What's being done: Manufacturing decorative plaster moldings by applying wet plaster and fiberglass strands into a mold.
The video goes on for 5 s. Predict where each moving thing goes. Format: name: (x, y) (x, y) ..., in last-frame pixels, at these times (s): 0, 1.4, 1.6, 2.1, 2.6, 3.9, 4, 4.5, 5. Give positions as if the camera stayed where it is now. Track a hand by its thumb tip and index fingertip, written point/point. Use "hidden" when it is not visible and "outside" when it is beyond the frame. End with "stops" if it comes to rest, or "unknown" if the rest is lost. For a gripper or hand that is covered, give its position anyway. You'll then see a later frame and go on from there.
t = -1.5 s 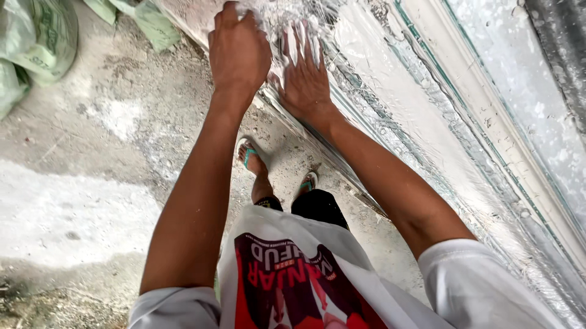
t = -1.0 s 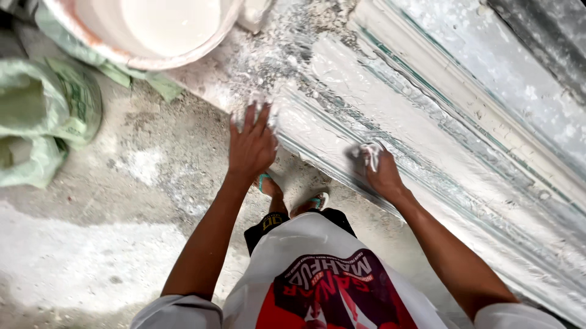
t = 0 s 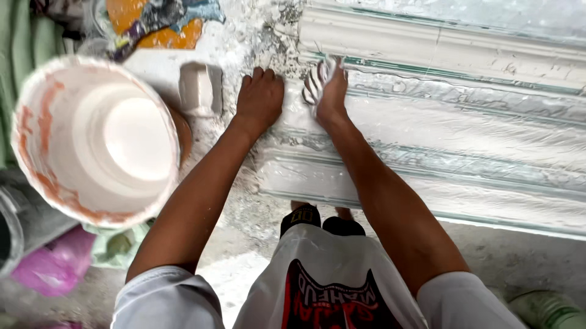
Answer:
left hand: (271, 93)/(275, 89) (445, 118)/(469, 116) (509, 127)/(531, 117) outside outside outside outside outside outside
right hand: (338, 59)/(330, 52) (470, 155)/(497, 136) (522, 166)/(545, 143) outside outside outside outside outside outside

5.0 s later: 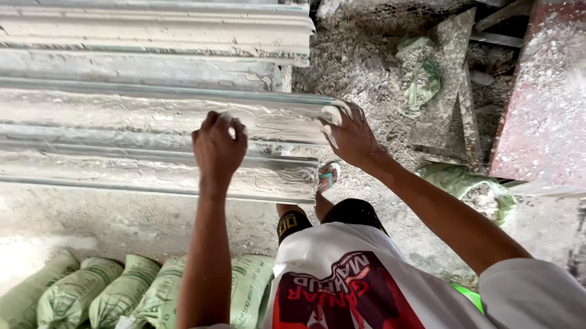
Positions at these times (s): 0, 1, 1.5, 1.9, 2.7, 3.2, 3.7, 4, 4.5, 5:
left hand: (236, 126)/(235, 133) (344, 128)/(342, 133) (316, 131)/(316, 134) (244, 123)/(239, 124) (325, 169)/(326, 162) (288, 168)/(289, 167) (240, 159)/(243, 157) (176, 150)/(180, 144) (68, 142)/(73, 133) outside
right hand: (326, 132)/(322, 124) (355, 136)/(373, 126) (341, 127)/(336, 113) (330, 136)/(324, 114) (330, 132)/(335, 124) (323, 146)/(311, 119) (236, 135)/(223, 118) (162, 127)/(138, 108) (44, 124)/(14, 102) outside

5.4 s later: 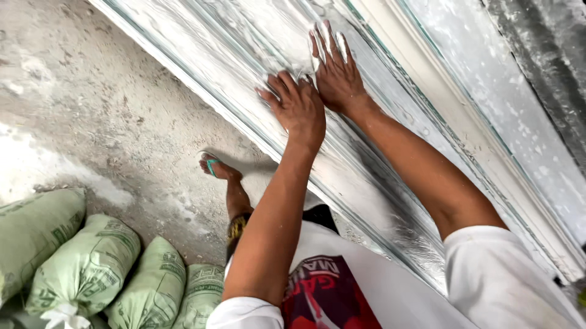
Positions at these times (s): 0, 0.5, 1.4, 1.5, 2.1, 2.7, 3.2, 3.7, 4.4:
left hand: (306, 98)/(300, 87) (211, 9)/outside outside outside outside outside outside outside (238, 35)/(234, 22)
right hand: (309, 71)/(312, 35) outside outside outside outside outside outside outside (326, 87)/(344, 64)

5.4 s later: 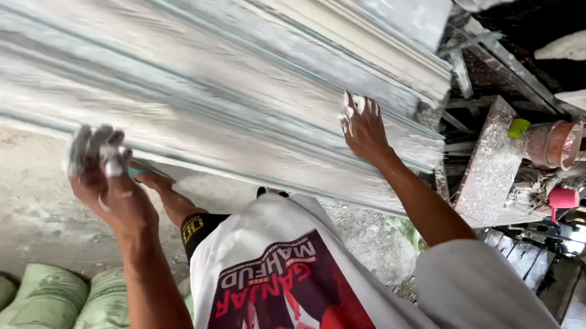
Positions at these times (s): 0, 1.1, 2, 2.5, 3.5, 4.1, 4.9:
left hand: (107, 151)/(87, 125) (158, 193)/(144, 175) outside unknown
right hand: (342, 116)/(344, 89) (262, 103)/(248, 65) outside unknown

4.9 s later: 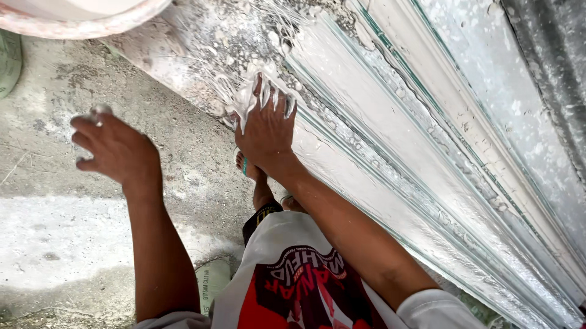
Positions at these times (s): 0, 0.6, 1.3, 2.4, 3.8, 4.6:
left hand: (116, 140)/(104, 116) (188, 225)/(180, 226) (414, 305)/(406, 301) outside outside (359, 294)/(354, 301)
right hand: (235, 117)/(259, 89) (355, 199)/(377, 176) (459, 279)/(475, 263) outside (484, 307)/(488, 299) (359, 219)/(361, 204)

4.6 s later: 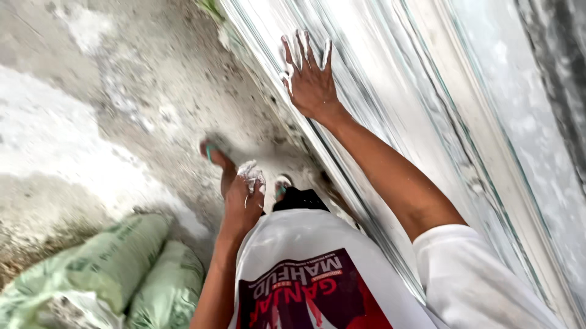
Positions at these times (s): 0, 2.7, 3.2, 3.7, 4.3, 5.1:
thin yellow-green strings: hidden hidden hidden outside (366, 50) outside

